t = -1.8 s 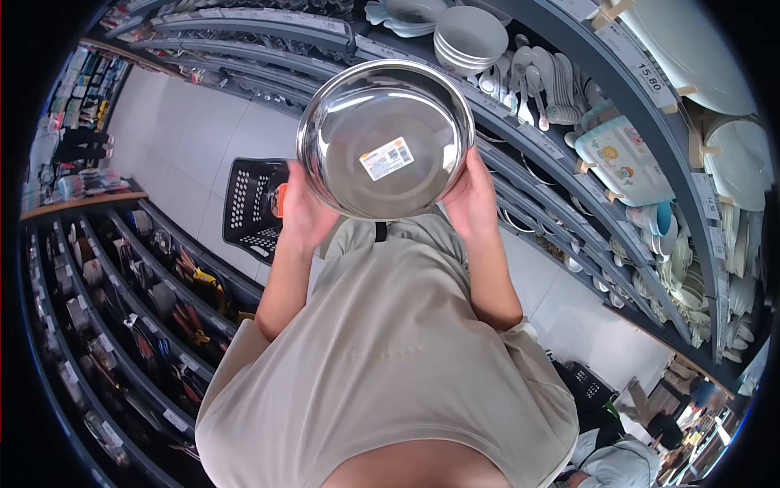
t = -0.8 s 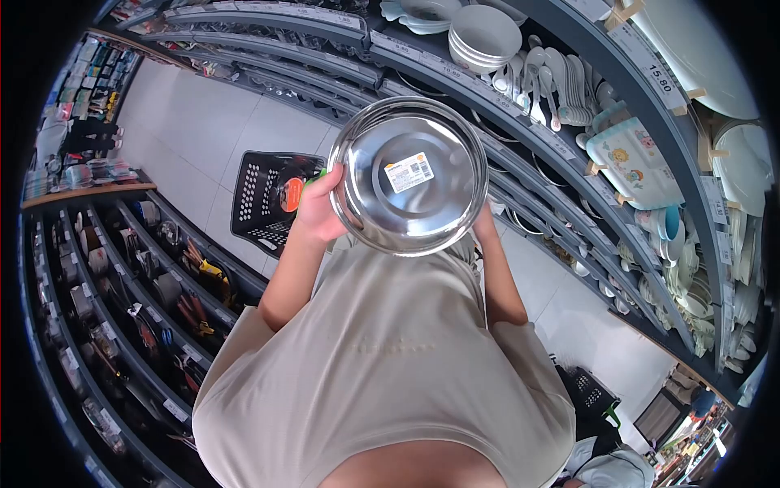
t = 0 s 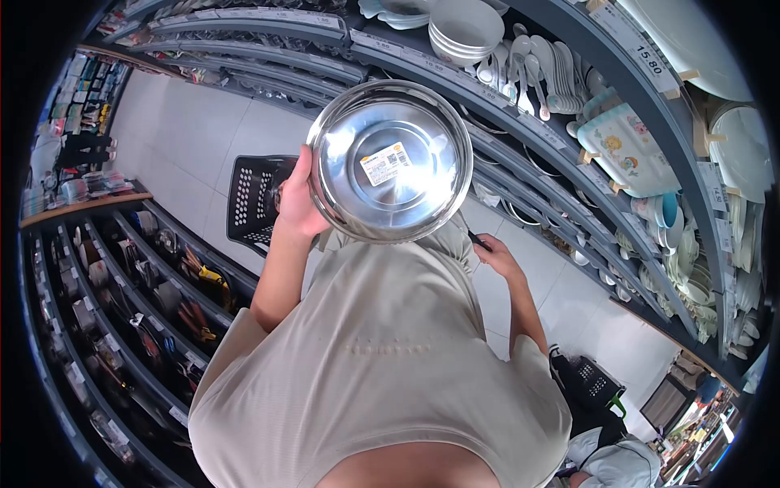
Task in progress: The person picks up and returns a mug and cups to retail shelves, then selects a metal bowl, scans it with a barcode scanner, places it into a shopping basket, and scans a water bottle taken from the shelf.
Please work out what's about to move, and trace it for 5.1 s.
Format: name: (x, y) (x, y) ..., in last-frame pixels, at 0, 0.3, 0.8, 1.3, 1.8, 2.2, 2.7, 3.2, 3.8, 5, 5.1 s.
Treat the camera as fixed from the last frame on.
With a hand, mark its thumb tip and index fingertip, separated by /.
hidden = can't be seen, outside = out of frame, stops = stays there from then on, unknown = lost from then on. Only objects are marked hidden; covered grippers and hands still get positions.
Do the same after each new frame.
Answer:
stainless steel bowl: (389, 161) (390, 160) (390, 145) (390, 129) (357, 90) (340, 94) (347, 91) (360, 102) (373, 102) (283, 138) (263, 152)
black handheld barcode scanner: (479, 242) (481, 245) (483, 252) (508, 241) (437, 186) (415, 186) (461, 219) (475, 228) (491, 265) hidden hidden
right hand: (473, 250)/(472, 242) (456, 249)/(461, 230) (482, 277)/(479, 269) (497, 271)/(495, 257) (411, 251)/(402, 204) (392, 256)/(380, 208) (432, 287)/(434, 224) (476, 249)/(479, 211) (474, 263)/(489, 248) (457, 231)/(457, 234) (453, 233)/(453, 236)

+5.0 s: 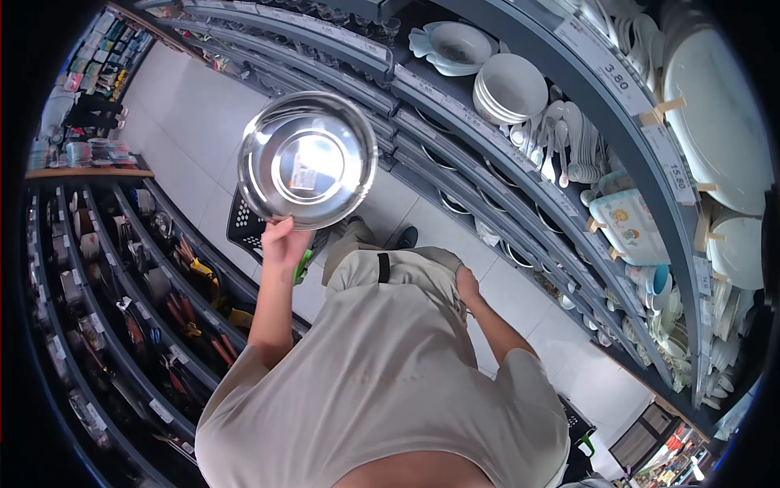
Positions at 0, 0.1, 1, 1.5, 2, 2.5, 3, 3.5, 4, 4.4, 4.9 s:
stainless steel bowl: (307, 160) (284, 169) (283, 214) (291, 208) (289, 205) stops
black shopping basket with green handle: (253, 232) (253, 232) (253, 232) (260, 198) (266, 197) (225, 179) (245, 206) (284, 220) (287, 227) (273, 222) (223, 215)
left hand: (287, 224)/(292, 188) (267, 222)/(268, 195) (280, 222)/(284, 210) (293, 211)/(292, 201) (296, 204)/(293, 200) (267, 202)/(278, 211) (313, 250)/(311, 254) (326, 258)/(321, 257) (341, 259)/(330, 262) (332, 264)/(323, 267) (292, 243)/(288, 243)
right hand: (459, 273)/(458, 274) (455, 274)/(454, 275) (314, 212)/(302, 204) (298, 226)/(291, 228) (297, 226)/(290, 227) (289, 223)/(286, 223) (316, 246)/(310, 238) (325, 256)/(322, 251) (339, 259)/(334, 254) (336, 255)/(333, 250) (294, 237)/(296, 229)

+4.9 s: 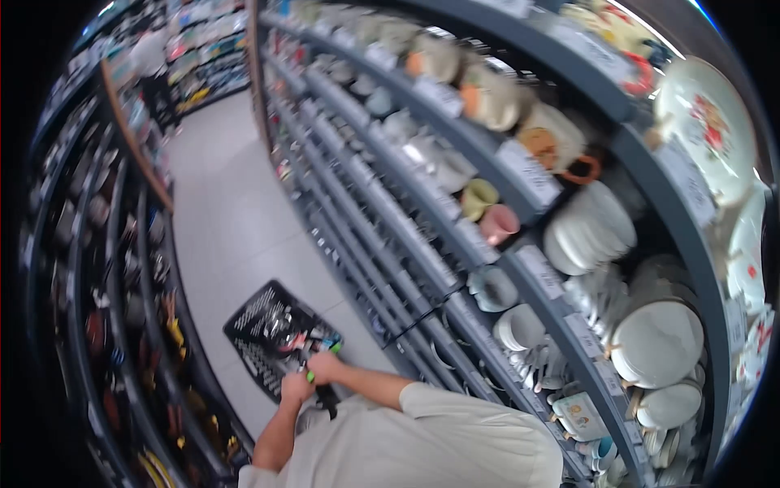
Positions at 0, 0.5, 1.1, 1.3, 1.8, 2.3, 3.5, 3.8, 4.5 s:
black shopping basket with green handle: (280, 337) (261, 315) (256, 312) (253, 307) (244, 294) (233, 282) (237, 255) (236, 253) (237, 245)
left hand: (312, 382)/(306, 380) (269, 349)/(264, 347) (266, 345)/(260, 343) (263, 337)/(258, 335) (247, 323)/(243, 321) (228, 299)/(225, 298) (220, 260)/(219, 256) (220, 256)/(216, 254) (244, 234)/(242, 240)
right hand: (316, 378)/(319, 372) (275, 347)/(278, 342) (272, 345)/(275, 340) (267, 335)/(270, 332) (250, 319)/(253, 317) (232, 297)/(236, 295) (226, 262)/(229, 259) (226, 257)/(229, 255) (249, 234)/(250, 231)

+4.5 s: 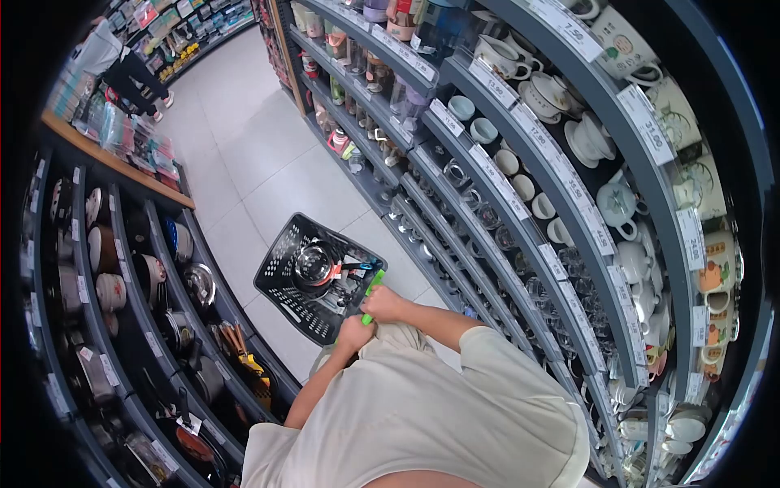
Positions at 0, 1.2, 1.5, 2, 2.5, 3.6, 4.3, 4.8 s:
black shopping basket with green handle: (318, 277) (225, 216) (215, 181) (212, 120) (195, 76) (236, 34) (213, 34) (197, 39)
left hand: (372, 322)/(366, 324) (309, 298)/(303, 296) (297, 276)/(290, 276) (261, 223)/(259, 226) (236, 175)/(236, 179) (243, 127)/(241, 132) (225, 127)/(224, 130) (225, 125)/(226, 127)
right hand: (374, 315)/(374, 310) (309, 294)/(310, 290) (295, 269)/(296, 266) (263, 219)/(266, 218) (238, 165)/(238, 163) (247, 124)/(249, 125) (227, 122)/(228, 120) outside

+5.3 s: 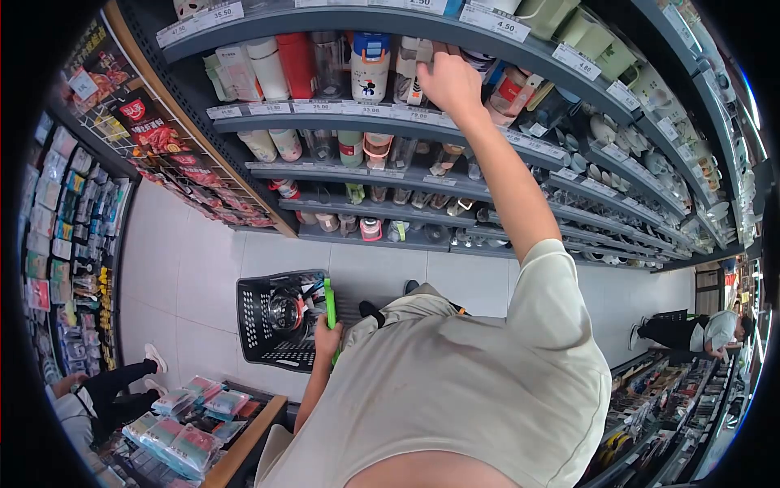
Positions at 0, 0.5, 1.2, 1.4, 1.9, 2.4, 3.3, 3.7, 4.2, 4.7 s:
clear water bottle with white lid and strap: (413, 73) (416, 73) (415, 82) (421, 95) (461, 180) (466, 220) (421, 170) (417, 188) stops
left hand: (340, 322)/(333, 319) (340, 322)/(333, 316) (339, 319)/(333, 317) (332, 306)/(322, 303) (440, 205)/(433, 166) (450, 188)/(444, 149) (417, 193)/(420, 174) (370, 197)/(441, 195) (407, 204)/(424, 194) (444, 219)/(435, 194)
right hand: (424, 67)/(437, 63) (423, 69)/(446, 42) (418, 101)/(429, 59) (428, 115)/(439, 74) (508, 225)/(532, 223) (520, 272)/(547, 264) (481, 147)/(445, 119) (469, 166)/(418, 151) (454, 150)/(431, 131) (455, 157)/(418, 159)

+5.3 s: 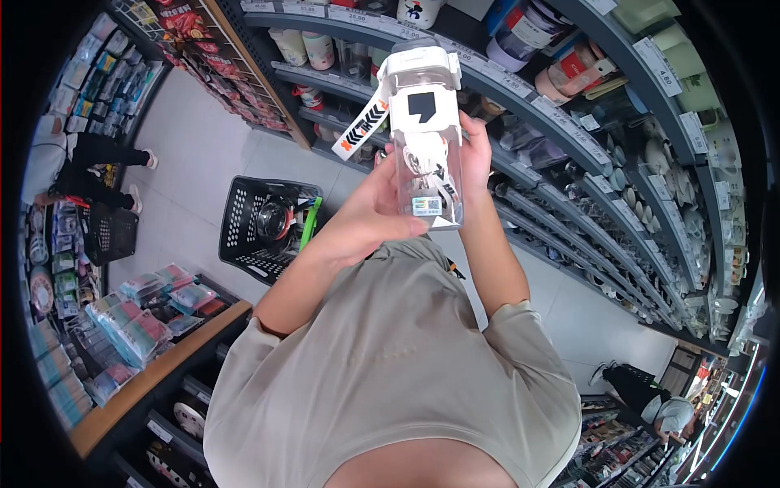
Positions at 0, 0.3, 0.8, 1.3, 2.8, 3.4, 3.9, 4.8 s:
clear water bottle with white lid and strap: (425, 137) (395, 144) (414, 128) (437, 130) (432, 141) (404, 135) (382, 126) (359, 128)
left hand: (423, 226)/(426, 148) (398, 226)/(395, 156) (395, 153)/(407, 143) (420, 147)/(439, 140) (391, 163)/(435, 146) (349, 125)/(411, 114) (349, 111)/(385, 105) (332, 115)/(363, 110)
right hand: (463, 112)/(413, 103) (442, 122)/(405, 111) (454, 115)/(422, 104) (467, 111)/(419, 108) (458, 143)/(458, 89) (447, 212)/(440, 198) (439, 229)/(441, 203) (464, 245)/(466, 231)

